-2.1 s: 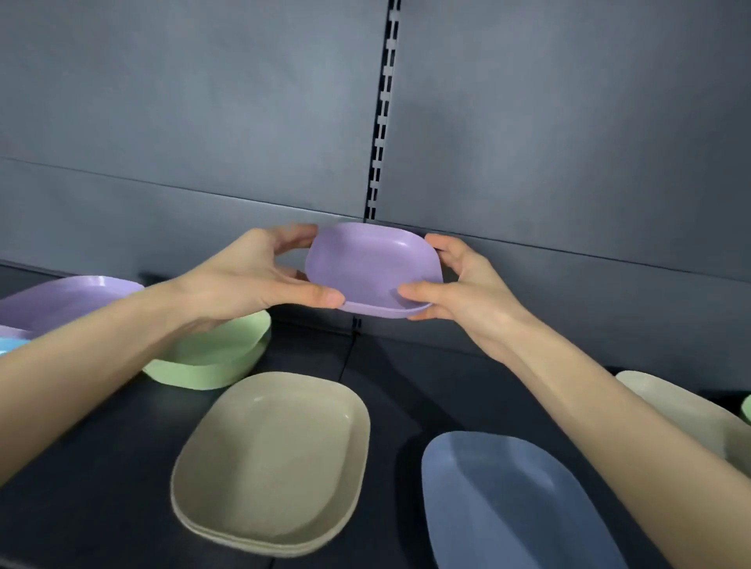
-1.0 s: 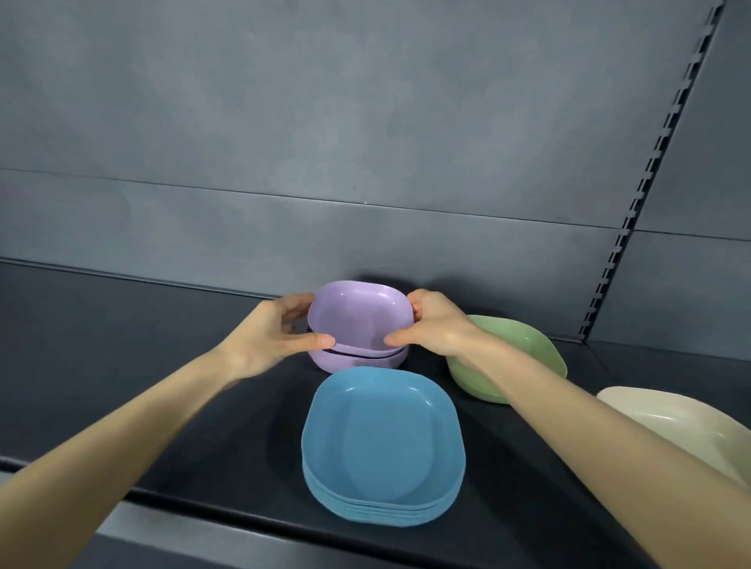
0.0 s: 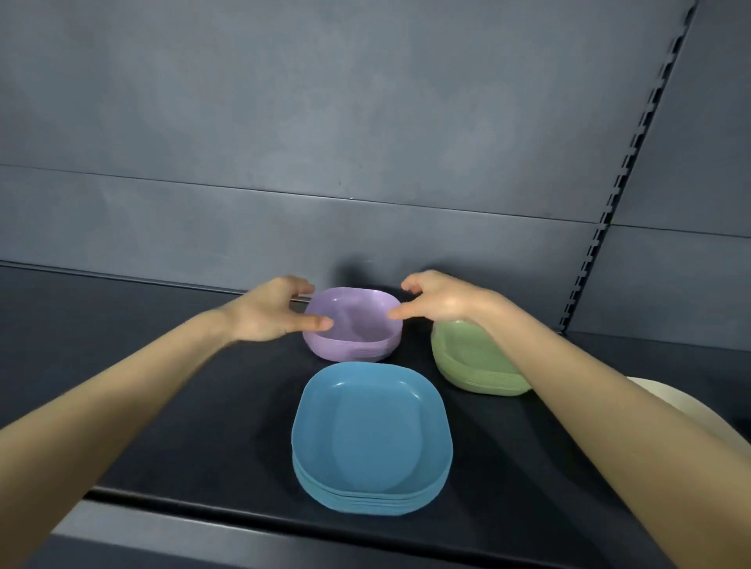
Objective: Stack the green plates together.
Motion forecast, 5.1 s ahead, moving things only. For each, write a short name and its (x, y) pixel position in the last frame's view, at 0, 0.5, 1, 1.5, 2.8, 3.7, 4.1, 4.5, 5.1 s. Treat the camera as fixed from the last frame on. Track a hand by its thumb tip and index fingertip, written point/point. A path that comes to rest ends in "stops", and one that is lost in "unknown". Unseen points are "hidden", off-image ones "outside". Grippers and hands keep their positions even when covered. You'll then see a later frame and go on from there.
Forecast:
left hand: (332, 324)/(320, 289) (612, 264)/(601, 194) outside outside outside outside outside outside outside
right hand: (389, 312)/(404, 292) (718, 246)/(715, 200) outside outside outside outside outside outside outside

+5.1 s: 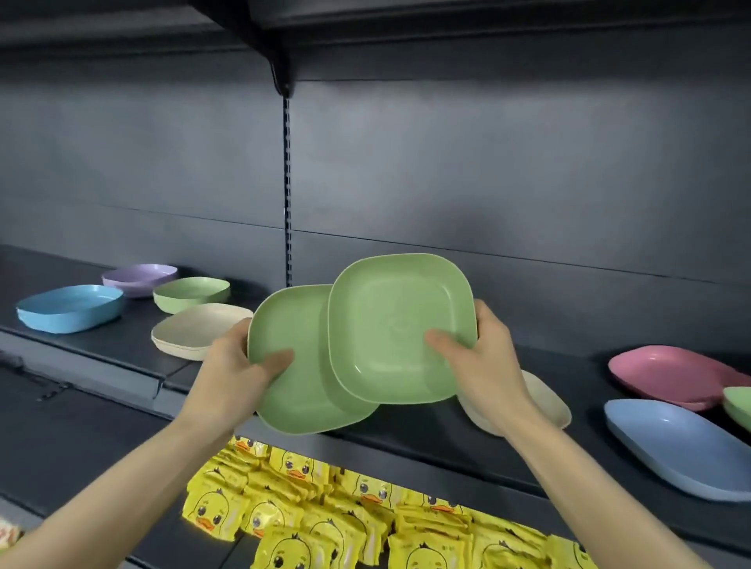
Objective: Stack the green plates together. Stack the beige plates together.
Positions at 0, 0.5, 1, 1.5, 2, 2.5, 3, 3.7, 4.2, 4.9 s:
green plate: (307, 359) (169, 306) (242, 273) (290, 297) (293, 320) hidden hidden hidden hidden hidden
green plate: (401, 328) (241, 288) (294, 267) (324, 282) (324, 293) (302, 307) stops
left hand: (291, 349)/(291, 323) (164, 305)/(164, 282) (241, 275)/(238, 260) (288, 296)/(290, 278) (294, 292)/(300, 280) (291, 313)/(292, 289) (290, 300)/(298, 277) (341, 336)/(354, 315) (454, 389)/(456, 344) (460, 347)/(450, 320)
right hand: (429, 329)/(438, 314) (270, 292)/(274, 278) (311, 271)/(329, 244) (342, 286)/(348, 255) (341, 295)/(349, 271) (311, 315)/(337, 301) (314, 302)/(341, 280) (431, 346)/(447, 321) (535, 405)/(544, 372) (495, 388)/(522, 348)

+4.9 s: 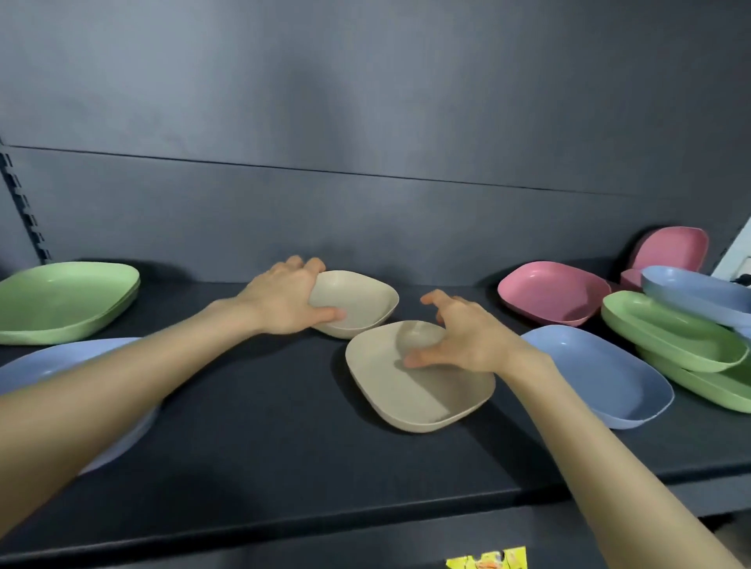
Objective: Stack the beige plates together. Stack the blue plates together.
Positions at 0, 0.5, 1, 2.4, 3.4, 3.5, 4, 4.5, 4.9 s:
beige plate: (350, 303) (346, 305) (344, 261) hidden hidden hidden hidden hidden hidden
beige plate: (418, 375) (418, 374) (421, 308) outside outside outside outside stops
left hand: (345, 313)/(325, 274) (327, 328)/(297, 281) (335, 294)/(331, 263) outside outside outside outside (645, 548)/(616, 354) outside
right hand: (399, 362)/(419, 297) (405, 354)/(413, 317) (428, 283)/(452, 268) outside outside outside outside/(12, 184) outside outside

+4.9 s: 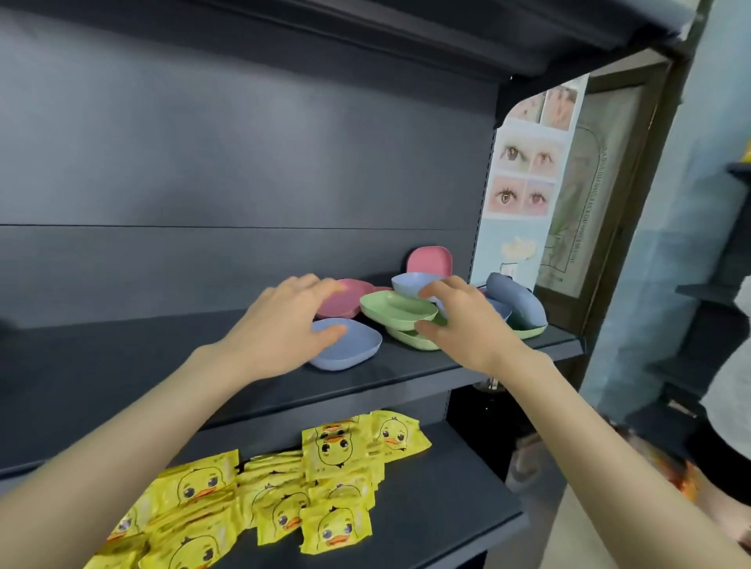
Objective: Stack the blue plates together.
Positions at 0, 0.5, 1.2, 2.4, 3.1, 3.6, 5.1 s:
green plate: (397, 309) (397, 309) (395, 313) (260, 287) outside outside outside
blue plate: (417, 285) (417, 285) (419, 290) (329, 274) (44, 313) outside outside
left hand: (348, 318)/(349, 277) (396, 295)/(383, 271) (387, 310)/(361, 290) (257, 309)/(248, 288) outside outside outside
right hand: (418, 318)/(419, 289) (431, 280)/(432, 264) (421, 294)/(426, 267) (329, 269)/(348, 245) (68, 299)/(100, 269) outside/(2, 245) outside

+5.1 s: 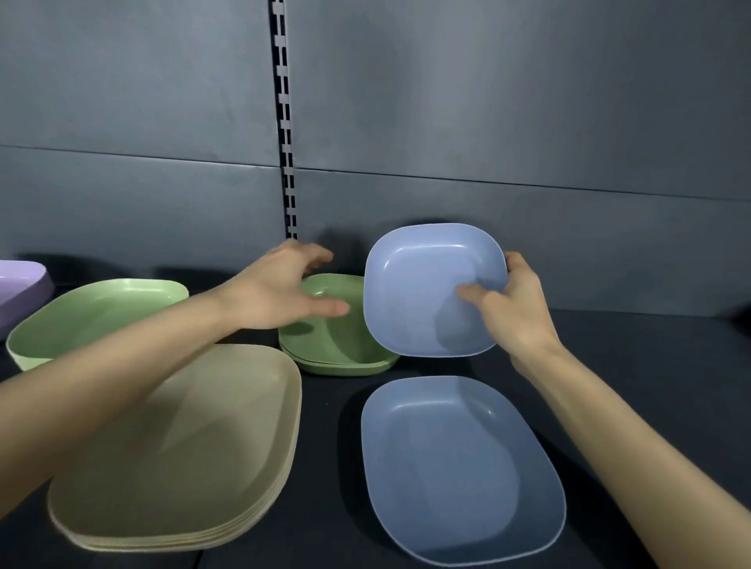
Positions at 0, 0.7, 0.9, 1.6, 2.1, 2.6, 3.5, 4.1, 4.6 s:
blue plate: (435, 290) (483, 404) (485, 448) (459, 457) (458, 459) (464, 474) stops
left hand: (354, 310)/(336, 254) (523, 557)/(441, 396) outside/(440, 449) (475, 568)/(437, 460) (458, 542)/(450, 488) (597, 420)/(552, 350) outside outside outside
right hand: (463, 283)/(477, 259) (533, 412)/(553, 349) (549, 502)/(555, 391) (512, 510)/(503, 422) (518, 487)/(508, 422) outside/(735, 360) outside outside outside

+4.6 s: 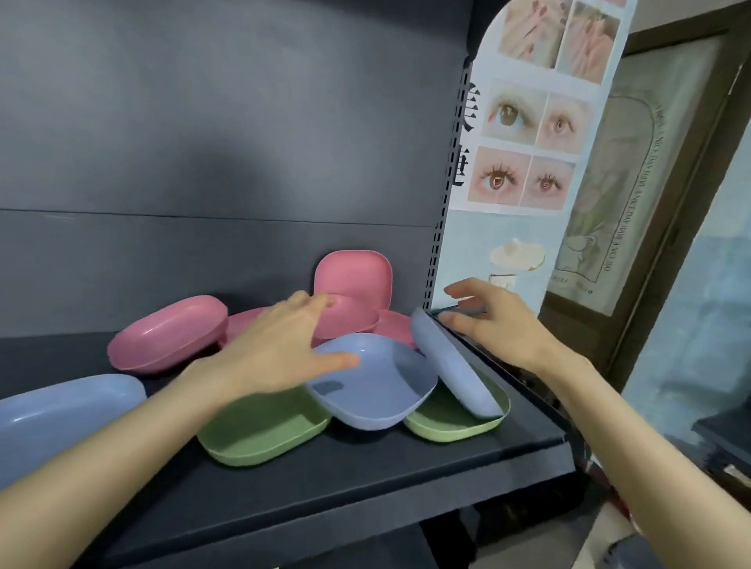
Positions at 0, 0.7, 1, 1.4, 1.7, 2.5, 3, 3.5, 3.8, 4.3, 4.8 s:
blue plate: (372, 379) (361, 381) (349, 372) (327, 337) (229, 334) hidden hidden outside outside hidden hidden
blue plate: (455, 364) (459, 365) (455, 367) (436, 332) (360, 319) hidden hidden outside outside outside hidden
left hand: (362, 355)/(343, 293) (357, 382)/(308, 334) (331, 372)/(307, 339) (308, 330)/(304, 312) (197, 340)/(181, 311) unknown
right hand: (439, 312)/(440, 287) (420, 343)/(408, 317) (420, 331)/(409, 314) (421, 289)/(418, 288) (365, 289)/(369, 262) outside outside outside outside outside outside

